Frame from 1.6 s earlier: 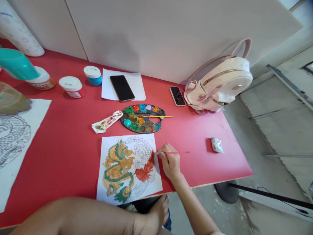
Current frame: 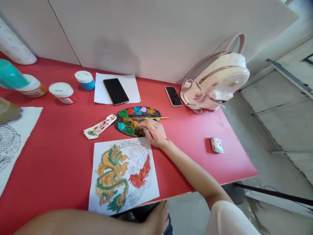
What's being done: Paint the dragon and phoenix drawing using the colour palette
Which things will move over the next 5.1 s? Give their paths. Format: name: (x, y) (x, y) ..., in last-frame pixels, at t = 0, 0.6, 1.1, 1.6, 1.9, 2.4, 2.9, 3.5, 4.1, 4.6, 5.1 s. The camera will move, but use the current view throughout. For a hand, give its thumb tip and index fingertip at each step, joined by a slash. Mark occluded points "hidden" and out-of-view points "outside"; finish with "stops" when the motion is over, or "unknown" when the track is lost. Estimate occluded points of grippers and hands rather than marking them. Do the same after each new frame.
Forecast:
pink paintbrush: (152, 131) (148, 122) (148, 122) (149, 121) (149, 121) (150, 121) (150, 120) (150, 120) (150, 120) (151, 121) (149, 123)
left hand: (154, 214)/(151, 209) (168, 222)/(166, 217) (166, 223)/(166, 219) (165, 219)/(162, 207) (165, 217)/(166, 208) (172, 207)/(165, 195) (168, 215)/(171, 215) (159, 216)/(157, 201) (167, 223)/(161, 208) (167, 225)/(161, 210) (175, 214)/(164, 200)
right hand: (145, 130)/(138, 129) (144, 120)/(138, 120) (145, 120)/(139, 121) (147, 119)/(139, 121) (147, 119)/(139, 120) (147, 119)/(138, 120) (148, 118)/(139, 120) (148, 118)/(140, 120) (148, 118)/(139, 120) (148, 119)/(140, 120) (146, 120)/(140, 124)

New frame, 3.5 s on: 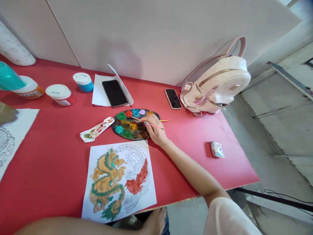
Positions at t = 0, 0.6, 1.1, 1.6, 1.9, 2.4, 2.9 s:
left hand: (157, 222)/(155, 207) (164, 230)/(159, 214) (164, 232)/(159, 216) (173, 222)/(162, 206) (162, 228)/(162, 215) (175, 220)/outside (163, 227)/(170, 224)
right hand: (146, 122)/(138, 123) (146, 121)/(137, 124) (146, 122)/(138, 123) (144, 124)/(139, 127) (142, 124)/(139, 130) (141, 125)/(138, 131) (144, 123)/(139, 125)

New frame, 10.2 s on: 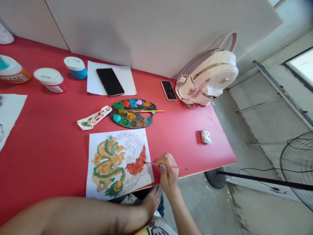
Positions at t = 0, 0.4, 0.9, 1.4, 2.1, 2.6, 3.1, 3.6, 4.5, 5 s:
pink paintbrush: (166, 166) (169, 162) (166, 159) (168, 157) stops
left hand: (157, 198)/(158, 190) (157, 200)/(159, 193) (157, 201)/(160, 196) stops
right hand: (164, 164)/(156, 168) (164, 159)/(158, 167) (161, 156)/(156, 163) (163, 154)/(157, 160) (164, 153)/(158, 159) (165, 154)/(158, 160) (162, 153)/(156, 159) stops

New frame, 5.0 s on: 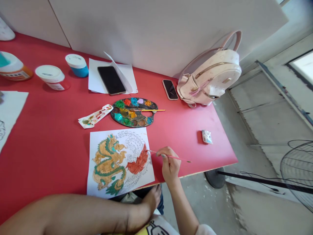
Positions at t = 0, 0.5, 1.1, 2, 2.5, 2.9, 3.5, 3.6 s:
left hand: (154, 202)/(158, 196) (156, 200)/(159, 198) (153, 202)/(156, 197) (156, 199)/(162, 197) (153, 204)/(162, 202) (155, 204)/(164, 202) (159, 200)/(161, 199) (160, 197)/(160, 198)

